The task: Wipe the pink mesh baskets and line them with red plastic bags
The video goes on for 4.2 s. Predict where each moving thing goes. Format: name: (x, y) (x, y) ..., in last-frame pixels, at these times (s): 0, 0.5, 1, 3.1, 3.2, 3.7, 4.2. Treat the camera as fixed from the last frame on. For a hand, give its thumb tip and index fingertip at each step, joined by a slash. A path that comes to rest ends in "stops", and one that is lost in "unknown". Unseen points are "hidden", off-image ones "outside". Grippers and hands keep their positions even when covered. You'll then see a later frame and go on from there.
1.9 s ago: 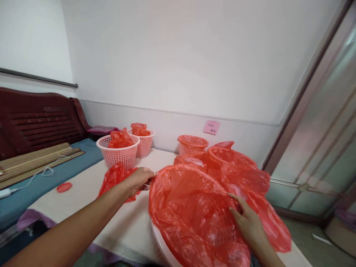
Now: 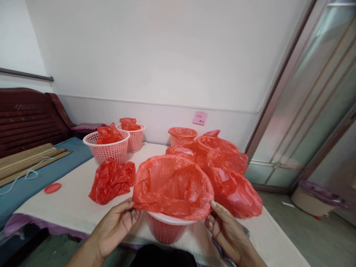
pink mesh basket: (170, 209) (171, 207) (171, 207) (167, 204) (172, 202) (186, 195) (191, 182)
open red plastic liner bag: (173, 187) (173, 193) (173, 194) (173, 197) (178, 197) (187, 178) (196, 167)
left hand: (137, 204)/(136, 196) (142, 212)/(143, 195) (126, 198)/(123, 192) unknown
right hand: (209, 202)/(209, 202) (207, 207)/(205, 204) (213, 210)/(213, 212) (208, 234)/(200, 222) (210, 231)/(203, 218) (212, 201)/(210, 195) (214, 184)/(215, 181)

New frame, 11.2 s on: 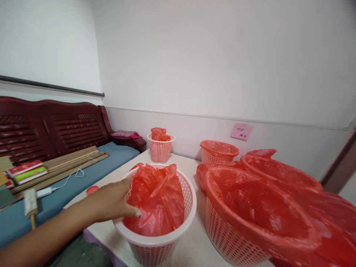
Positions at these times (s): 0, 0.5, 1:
tied red plastic bag: hidden (160, 202) (159, 187)

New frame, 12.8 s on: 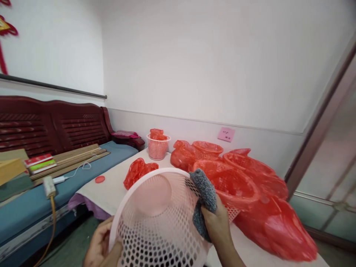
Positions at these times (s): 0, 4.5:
dark gray cloth: (204, 200) (236, 232)
right hand: (204, 205)/(201, 195) (213, 227)/(219, 222)

